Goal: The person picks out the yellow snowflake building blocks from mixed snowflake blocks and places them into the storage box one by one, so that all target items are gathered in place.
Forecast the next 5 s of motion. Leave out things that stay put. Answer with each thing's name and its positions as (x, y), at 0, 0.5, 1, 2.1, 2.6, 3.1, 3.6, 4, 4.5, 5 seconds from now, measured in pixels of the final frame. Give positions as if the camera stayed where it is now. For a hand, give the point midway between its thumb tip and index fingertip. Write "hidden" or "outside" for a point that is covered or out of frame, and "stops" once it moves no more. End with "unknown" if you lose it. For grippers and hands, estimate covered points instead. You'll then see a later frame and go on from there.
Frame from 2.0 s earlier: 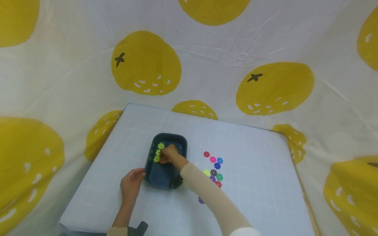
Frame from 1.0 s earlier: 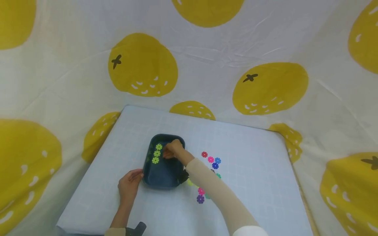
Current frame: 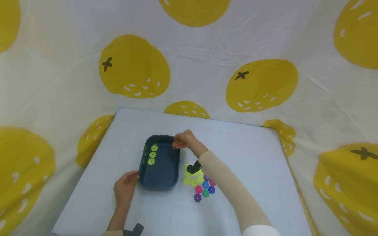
right hand: (172, 139) (185, 140) (196, 147) (203, 158) (201, 159) (192, 161) (188, 165) stops

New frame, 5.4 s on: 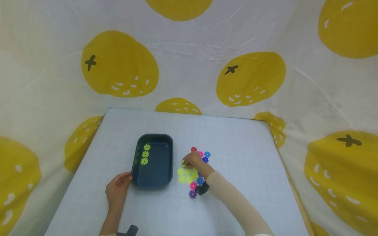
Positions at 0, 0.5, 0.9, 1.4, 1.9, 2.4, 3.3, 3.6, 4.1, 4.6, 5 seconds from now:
yellow snowflake block: (184, 165) (189, 159) (192, 153) (192, 144) (187, 135) (174, 132) (148, 155) (145, 161) (143, 167) stops
right hand: (183, 165) (187, 158) (191, 152) (191, 142) (186, 132) (172, 130) (147, 152) (143, 159) (140, 165) (140, 164) (143, 162)

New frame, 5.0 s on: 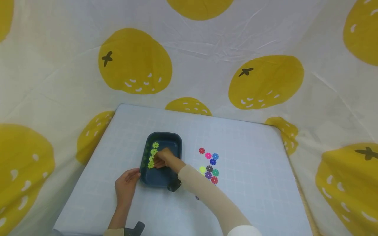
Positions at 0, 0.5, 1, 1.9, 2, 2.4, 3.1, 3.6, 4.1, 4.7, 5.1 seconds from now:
right hand: (152, 160) (154, 160) (156, 154) (178, 136) (181, 135) (193, 135) (207, 147) (212, 155) (209, 158) (206, 162) (203, 165)

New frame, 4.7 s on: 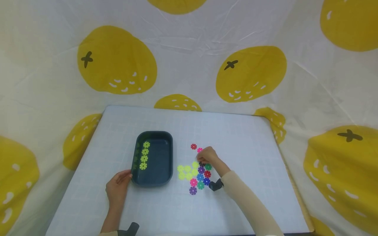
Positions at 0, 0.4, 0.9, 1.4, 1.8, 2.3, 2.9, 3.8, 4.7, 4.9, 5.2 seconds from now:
yellow snowflake block: (196, 165) (195, 165) (195, 165) (195, 165) (195, 165) (195, 164) (196, 163) (199, 155) (199, 141) (197, 139) (194, 137)
right hand: (197, 158) (195, 161) (193, 164) (193, 166) (193, 165) (193, 166) (195, 164) (198, 154) (198, 140) (196, 138) (192, 136)

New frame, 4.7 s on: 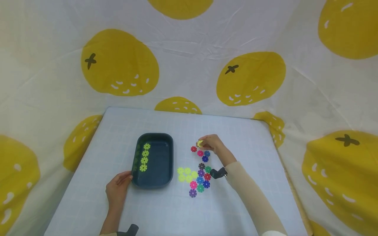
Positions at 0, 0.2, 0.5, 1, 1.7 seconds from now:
yellow snowflake block: (199, 144) (198, 142) (194, 140) (188, 136) (175, 135)
right hand: (198, 143) (197, 140) (193, 138) (187, 135) (173, 133)

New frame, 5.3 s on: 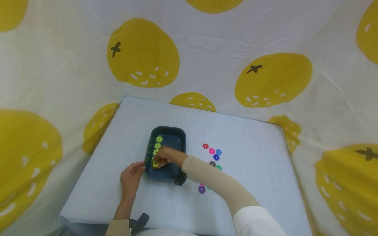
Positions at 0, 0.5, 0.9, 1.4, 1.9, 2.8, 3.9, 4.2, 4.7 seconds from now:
right hand: (152, 164) (152, 163) (153, 160) (154, 159) (160, 153) (184, 138) (207, 147) (208, 151) (210, 158)

